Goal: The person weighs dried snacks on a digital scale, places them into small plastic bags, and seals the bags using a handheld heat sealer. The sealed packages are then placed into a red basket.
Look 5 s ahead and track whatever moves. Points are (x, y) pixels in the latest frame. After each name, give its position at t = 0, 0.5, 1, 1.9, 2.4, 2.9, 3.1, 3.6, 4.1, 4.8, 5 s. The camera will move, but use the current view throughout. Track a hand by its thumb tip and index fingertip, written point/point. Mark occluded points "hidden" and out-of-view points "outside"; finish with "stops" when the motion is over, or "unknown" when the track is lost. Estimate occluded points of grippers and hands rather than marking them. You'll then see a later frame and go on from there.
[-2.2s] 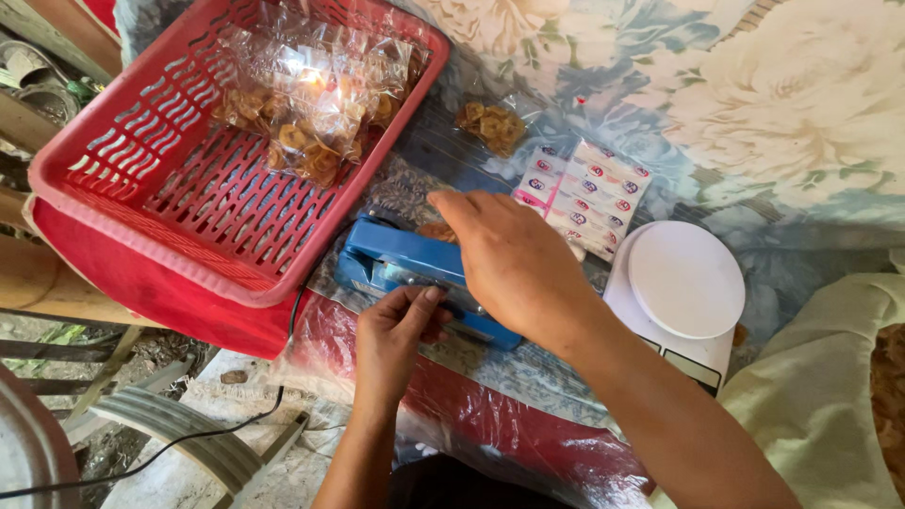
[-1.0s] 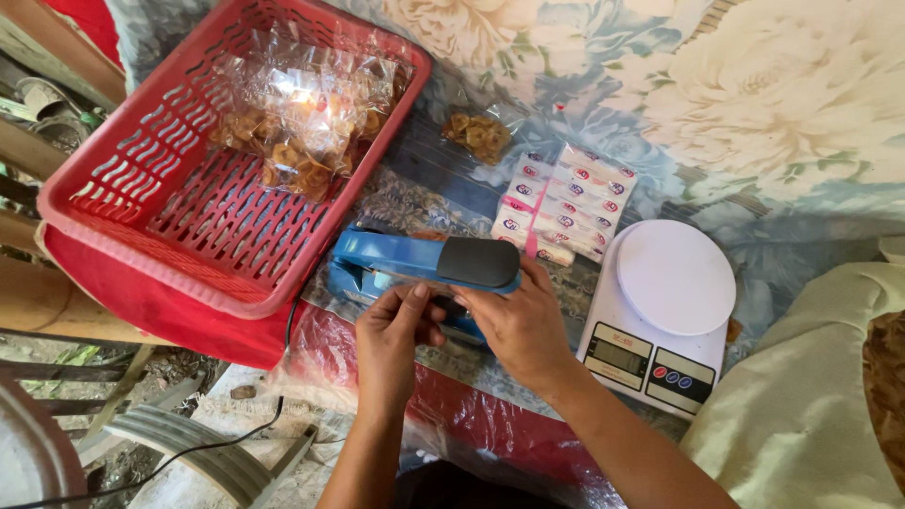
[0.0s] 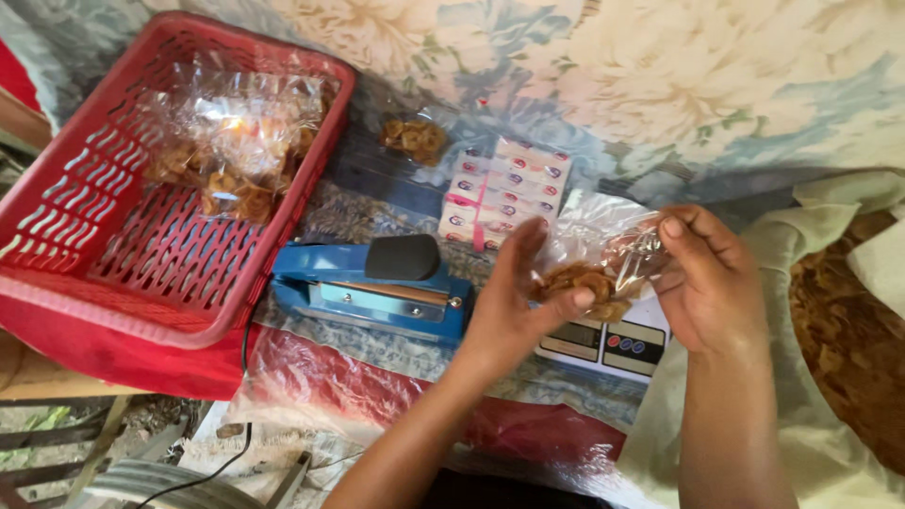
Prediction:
filled clear bag of chips: (594, 266) (610, 277) (619, 278) (163, 86) (188, 151) stops
small clear plastic bag: hidden hidden hidden hidden hidden hidden (516, 192) (535, 182) (578, 255) (666, 342) (690, 362)
left hand: (583, 295)/(540, 223) (576, 264)/(595, 262) (614, 295)/(615, 272) (159, 88)/(148, 76) (137, 100)/(111, 66) (472, 308)/(456, 245) (597, 356)/(609, 336) (566, 314)/(569, 289) (563, 303)/(554, 276) (660, 317)/(658, 317) (677, 325)/(672, 329)
right hand: (672, 224)/(661, 224) (633, 282)/(619, 262) (658, 280)/(639, 267) (645, 226)/(623, 207) (577, 229)/(572, 216) (544, 234)/(542, 216) (536, 237)/(529, 209) (527, 233)/(538, 221) (602, 256)/(594, 247) (709, 338)/(750, 287) (704, 330)/(693, 333)

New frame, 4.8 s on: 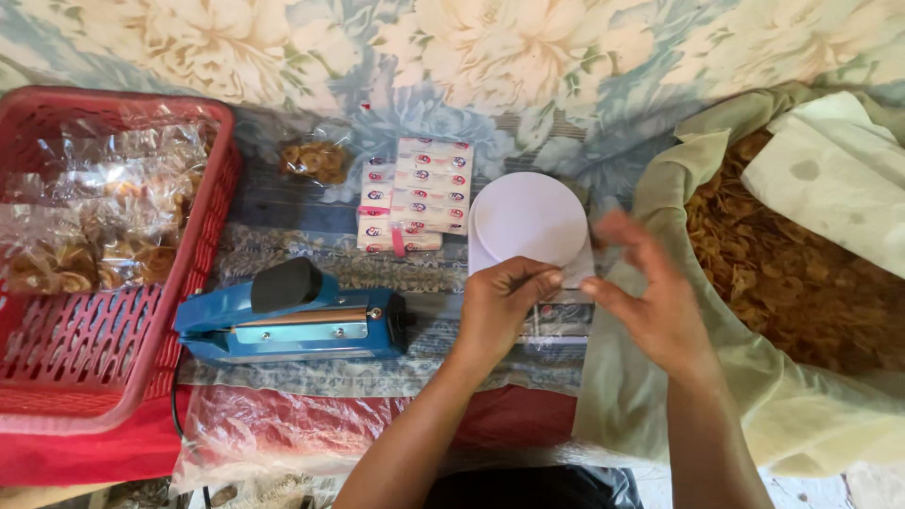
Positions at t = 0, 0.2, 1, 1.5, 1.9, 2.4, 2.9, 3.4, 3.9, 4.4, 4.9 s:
small clear plastic bag: (563, 300) (588, 312) (573, 307) (581, 292) (580, 258) (586, 252) (613, 258) (598, 243) (609, 232) (616, 237) (622, 243)
left hand: (552, 278)/(555, 278) (569, 281)/(569, 286) (574, 270)/(565, 279) (576, 255)/(562, 278) (560, 250)/(543, 255) (563, 251)/(555, 244) (607, 260)/(607, 235) (588, 249)/(588, 210) (597, 264)/(604, 215) (593, 259)/(600, 229) (598, 258)/(608, 227)
right hand: (593, 285)/(613, 228) (592, 278)/(588, 284) (594, 271)/(589, 247) (602, 268)/(604, 229) (611, 273)/(610, 255) (618, 260)/(614, 250) (601, 262)/(595, 254) (613, 258)/(604, 247) (630, 250)/(628, 242) (632, 245)/(624, 232) (642, 253)/(647, 221)

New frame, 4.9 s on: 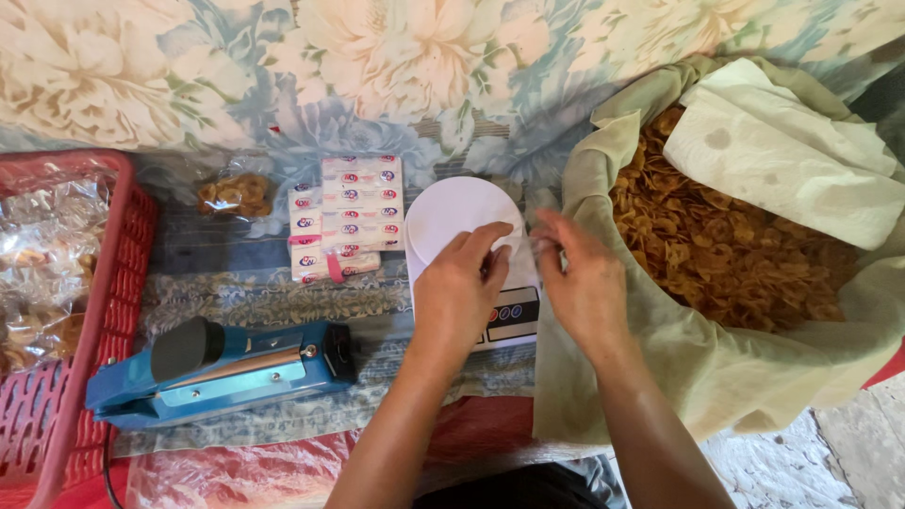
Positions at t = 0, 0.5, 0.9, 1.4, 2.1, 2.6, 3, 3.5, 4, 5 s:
small clear plastic bag: (520, 238) (537, 231) (551, 233) (551, 241) (540, 233) (538, 233) (538, 235) (530, 227) (537, 233) (541, 231)
white paper towel: (782, 151) (782, 151) (782, 151) (805, 129) (787, 135) (794, 111) (790, 127) (774, 148) stops
left hand: (501, 257)/(503, 225) (518, 251)/(522, 229) (528, 233)/(519, 225) (527, 243)/(522, 235) (514, 244)/(511, 236) (515, 244)/(513, 236) (511, 244)/(507, 236) (491, 232)/(496, 213) (502, 228)/(501, 212) (512, 223)/(507, 210)
right hand: (545, 243)/(543, 211) (563, 226)/(560, 188) (714, 204)/(725, 204) (733, 195)/(752, 142) (660, 194)/(686, 149) (727, 144)/(751, 112) (661, 168)/(688, 133) (654, 220)/(651, 192) (672, 235)/(667, 175) (662, 204)/(656, 190)

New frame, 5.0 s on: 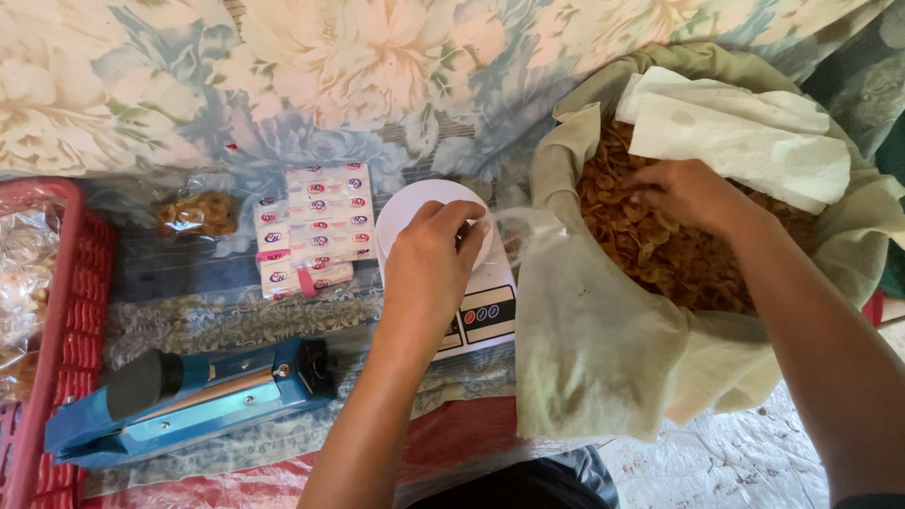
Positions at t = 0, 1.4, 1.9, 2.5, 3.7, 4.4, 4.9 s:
small clear plastic bag: (515, 233) (515, 216) (495, 198) (482, 217) (457, 210) (477, 215) (476, 217)
pinch of dried chips: hidden (518, 191) (545, 216) (477, 192) (455, 223) (467, 223) (468, 226)
left hand: (485, 227)/(479, 215) (504, 207)/(500, 196) (474, 197)/(471, 183) (468, 205)/(465, 192) (426, 192)/(424, 183) (450, 201)/(447, 192) (448, 203)/(445, 194)
right hand: (634, 199)/(627, 185) (546, 201)/(523, 178) (541, 223)/(527, 212) (491, 194)/(499, 195) (502, 199)/(492, 188) (670, 219)/(644, 185) (682, 224)/(665, 205)

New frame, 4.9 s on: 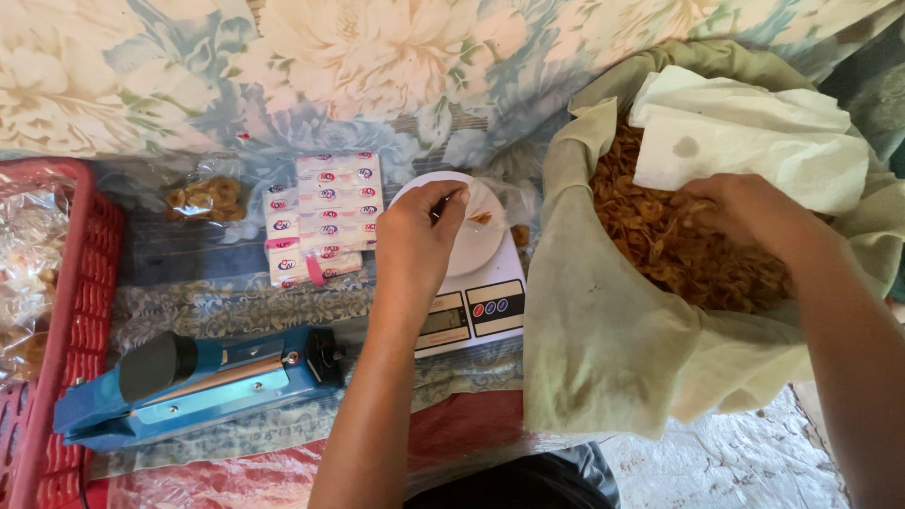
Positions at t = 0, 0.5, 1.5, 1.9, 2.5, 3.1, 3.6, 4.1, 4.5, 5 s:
small clear plastic bag: (489, 209) (489, 213) (436, 220) (442, 206) (449, 201) (442, 222) (453, 219) (446, 227) (445, 230) (434, 231)
pinch of dried chips: hidden (655, 185) (449, 216) (449, 213) (453, 207) (441, 229) (449, 226) (444, 232) (447, 234) hidden
pinch of dried chips: hidden hidden hidden hidden hidden hidden hidden (651, 215) (460, 185) (437, 220)
left hand: (462, 195)/(458, 186) (459, 195)/(456, 187) (427, 185)/(433, 186) (420, 182)/(426, 182) (420, 184)/(420, 184) (423, 184)/(424, 186) (436, 188)/(436, 191) (428, 195)/(428, 197) (424, 193)/(427, 194) (421, 193)/(427, 196)
right hand: (694, 222)/(677, 202) (662, 180)/(647, 156) (456, 220)/(434, 182) (440, 192)/(415, 144) (472, 191)/(468, 173) (633, 167)/(634, 164) (681, 231)/(650, 198) (664, 210)/(652, 186) (469, 199)/(468, 152) (451, 230)/(432, 197)

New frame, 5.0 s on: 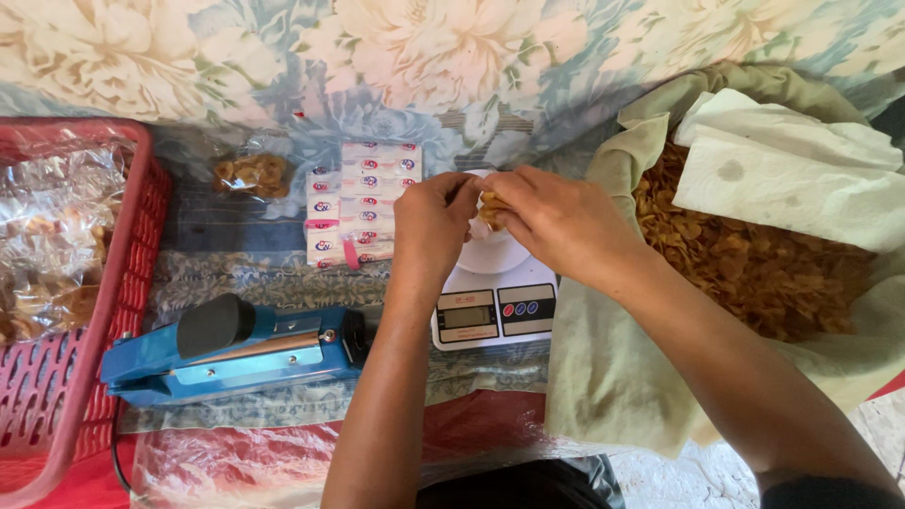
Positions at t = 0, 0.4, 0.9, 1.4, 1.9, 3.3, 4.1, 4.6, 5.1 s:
pinch of dried chips: hidden hidden hidden hidden hidden (708, 192) (490, 204) (475, 213) (482, 216)
right hand: (505, 219)/(491, 184) (511, 198)/(499, 178) (654, 183)/(649, 167) (687, 229)/(701, 216) (691, 207)/(677, 180) (705, 202)/(704, 196) (498, 215)/(507, 188) (497, 210)/(500, 204) (606, 171)/(613, 167)

